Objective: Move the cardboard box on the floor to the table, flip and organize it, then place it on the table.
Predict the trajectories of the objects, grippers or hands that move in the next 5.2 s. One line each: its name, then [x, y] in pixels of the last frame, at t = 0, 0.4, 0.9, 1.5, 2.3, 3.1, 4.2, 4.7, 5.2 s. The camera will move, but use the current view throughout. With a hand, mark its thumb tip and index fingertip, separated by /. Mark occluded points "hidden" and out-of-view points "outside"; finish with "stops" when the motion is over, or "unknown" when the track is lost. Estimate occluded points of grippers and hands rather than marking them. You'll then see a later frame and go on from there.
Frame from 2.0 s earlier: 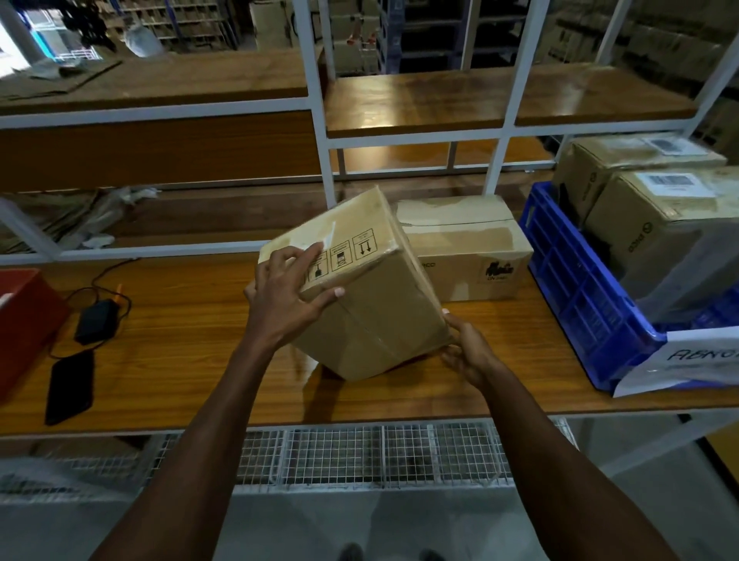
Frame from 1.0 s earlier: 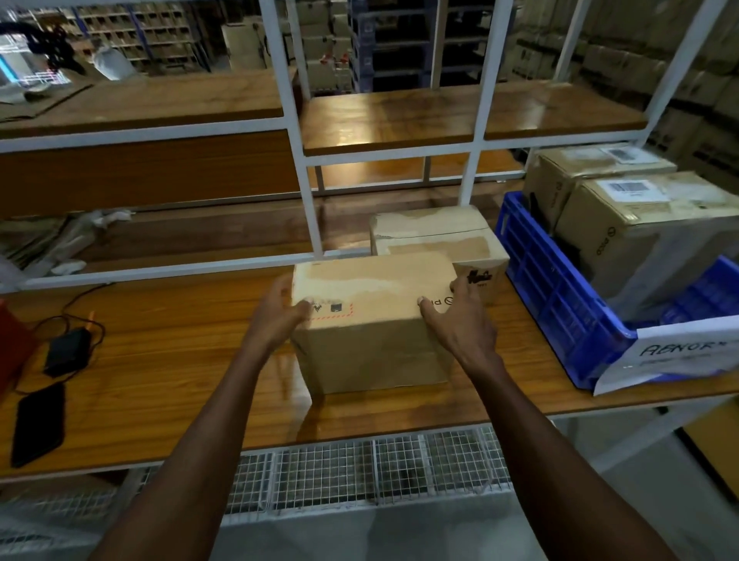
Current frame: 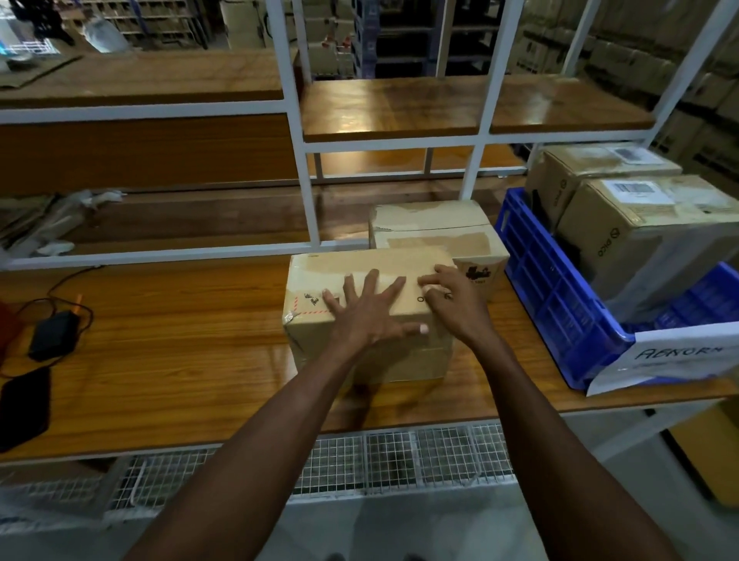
brown taped PICO cardboard box: [368, 315] [369, 312] [382, 289] [383, 302] [383, 302] [424, 289] [332, 333] [301, 312] [307, 305]
left hand: [422, 324]/[401, 274] [410, 314]/[400, 271] [361, 279]/[347, 245] [318, 246]/[321, 220] [325, 235]/[333, 222] [323, 332]/[346, 353] [265, 345]/[242, 320] [233, 331]/[215, 320] [243, 306]/[230, 292]
right hand: [429, 286]/[423, 271] [451, 286]/[438, 291] [423, 235]/[413, 229] [362, 269]/[348, 264] [375, 257]/[377, 239] [462, 238]/[456, 223] [421, 301]/[402, 305] [370, 296]/[367, 300] [361, 287]/[371, 283]

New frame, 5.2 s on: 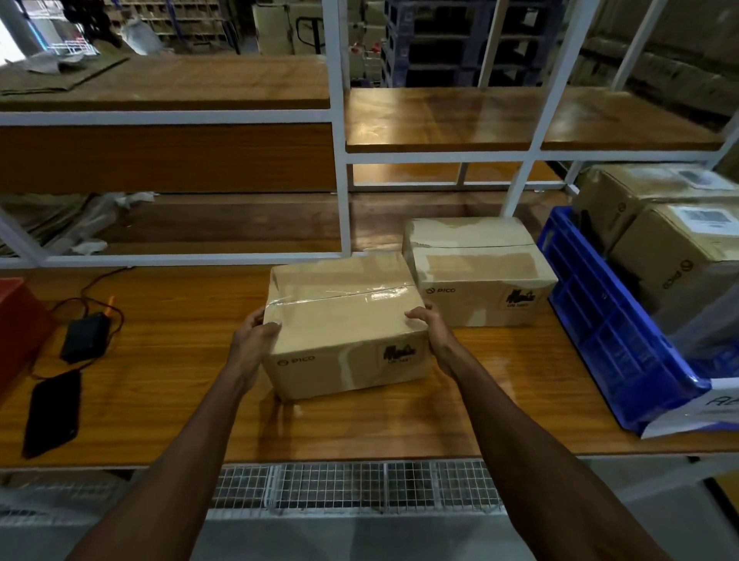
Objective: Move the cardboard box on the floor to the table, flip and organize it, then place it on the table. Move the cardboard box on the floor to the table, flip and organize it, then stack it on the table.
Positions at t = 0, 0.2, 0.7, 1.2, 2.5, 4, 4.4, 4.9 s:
brown taped PICO cardboard box: [345, 324] [345, 307] [346, 289] [347, 272] stops
left hand: [279, 323]/[265, 306] [281, 305]/[272, 292] [292, 299]/[278, 291] [296, 297]/[290, 283] [307, 298]/[269, 283] outside outside outside
right hand: [404, 310]/[411, 303] [409, 314]/[412, 305] [408, 309]/[414, 328] [393, 308]/[402, 304] [398, 310]/[412, 298] unknown

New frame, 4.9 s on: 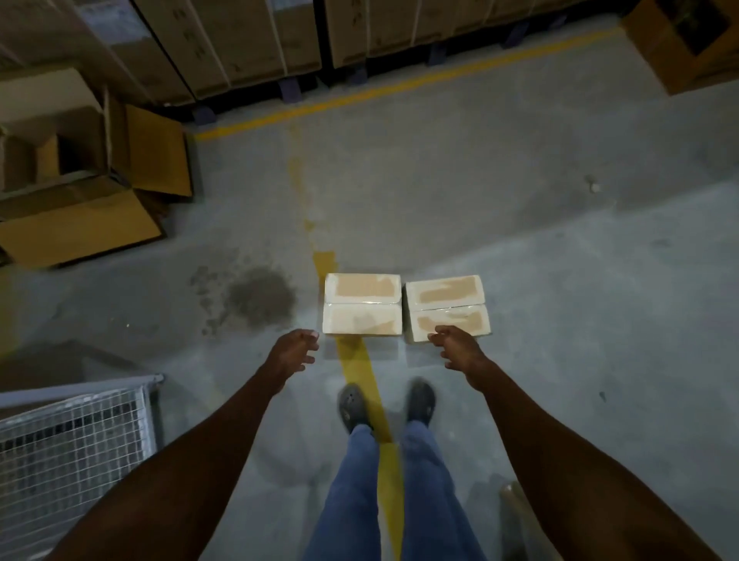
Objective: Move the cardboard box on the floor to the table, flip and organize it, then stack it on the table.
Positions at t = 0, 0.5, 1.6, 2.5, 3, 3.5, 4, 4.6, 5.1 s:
pale patchy taped PICO cardboard box: [363, 304] [363, 304] [362, 296] [251, 359] outside outside outside outside outside
left hand: [317, 336]/[319, 339] [332, 312]/[332, 315] [337, 286]/[332, 291] [122, 427]/[124, 419] outside unknown
right hand: [428, 336]/[433, 330] [391, 310]/[399, 312] [386, 283]/[394, 287] [310, 296]/[310, 266] outside outside unknown

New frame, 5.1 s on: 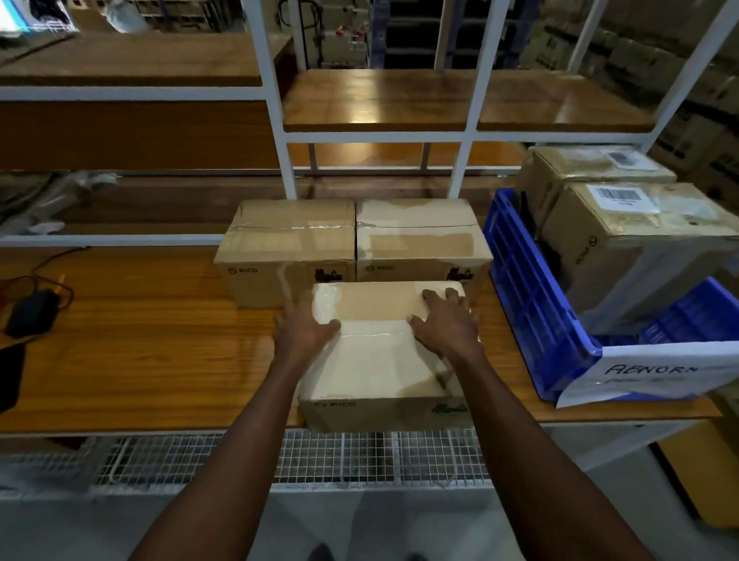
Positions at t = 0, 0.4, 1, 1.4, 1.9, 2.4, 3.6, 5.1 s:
pale patchy taped PICO cardboard box: [387, 354] [391, 354] [391, 351] [395, 351] [396, 350] [395, 351] [392, 320] [392, 320]
left hand: [339, 324]/[310, 294] [379, 318]/[369, 292] [387, 344]/[375, 313] [378, 361]/[376, 322] [371, 373]/[373, 341] [372, 401]/[369, 368] [341, 280]/[338, 260] [367, 323]/[359, 303]
right hand: [411, 316]/[427, 292] [409, 317]/[425, 292] [394, 333]/[403, 303] [382, 359]/[388, 327] [409, 378]/[411, 352] [422, 404]/[434, 369] [418, 285]/[437, 258] [432, 315]/[437, 308]

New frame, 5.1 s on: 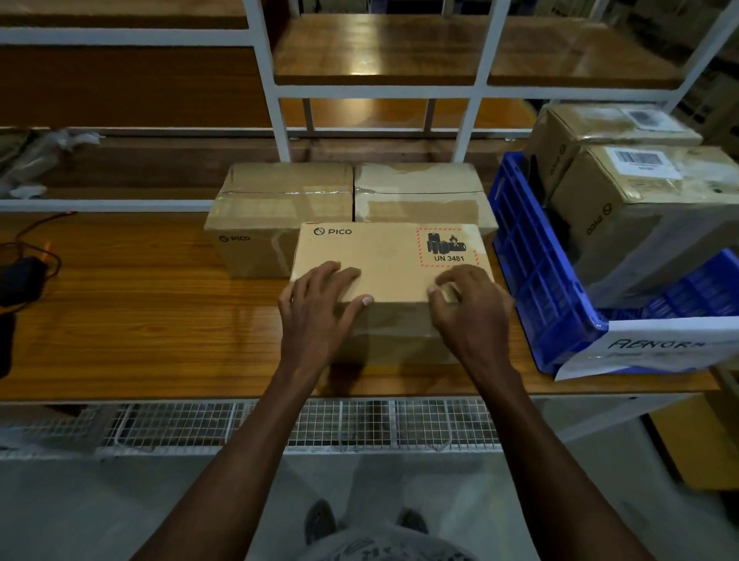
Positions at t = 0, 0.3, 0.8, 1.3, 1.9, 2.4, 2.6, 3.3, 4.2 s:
pale patchy taped PICO cardboard box: [390, 291] [393, 290] [391, 291] [395, 322] [394, 322] [393, 320] [393, 319] [395, 321] [395, 314]
left hand: [364, 295]/[356, 273] [362, 302]/[351, 274] [330, 306]/[299, 262] [352, 283]/[313, 248] [362, 285]/[334, 261] [384, 313]/[371, 288] [384, 312]/[369, 286] [367, 363]/[360, 326] [324, 271]/[308, 237]
right hand: [433, 287]/[438, 280] [447, 300]/[452, 284] [450, 307]/[479, 266] [452, 274]/[468, 251] [420, 284]/[434, 261] [413, 286]/[426, 259] [404, 315]/[417, 291] [414, 338]/[421, 315] [447, 270]/[461, 235]

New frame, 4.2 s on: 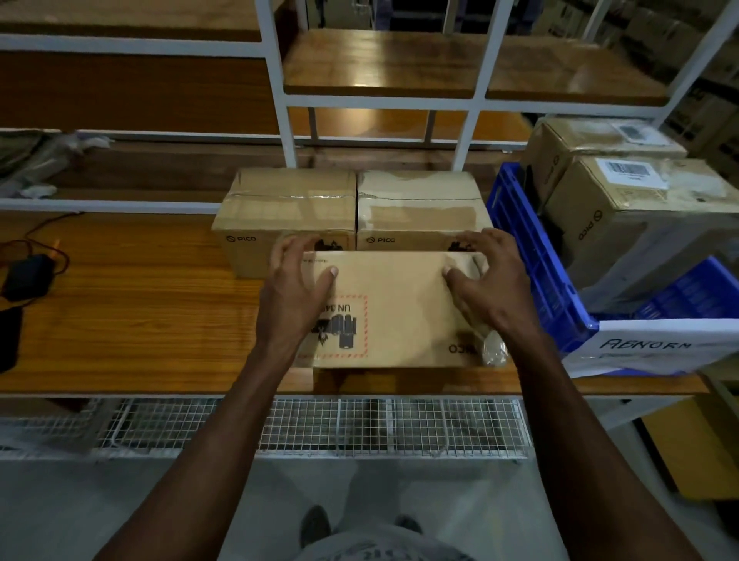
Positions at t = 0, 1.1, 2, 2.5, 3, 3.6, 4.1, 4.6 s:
pale patchy taped PICO cardboard box: [396, 309] [396, 311] [377, 279] [393, 279] [421, 289] [421, 290] [422, 290] [428, 287]
left hand: [330, 267]/[315, 235] [321, 291]/[303, 274] [307, 245]/[331, 214] [373, 241]/[366, 212] [419, 246]/[412, 218] [394, 254]/[407, 229] [403, 261]/[399, 235] [337, 263]/[339, 277]
right hand: [446, 268]/[460, 235] [437, 300]/[443, 274] [460, 280]/[456, 263] [458, 307]/[449, 301] [461, 241]/[453, 231] [416, 242]/[418, 216] [410, 288]/[422, 239] [439, 256]/[434, 242]

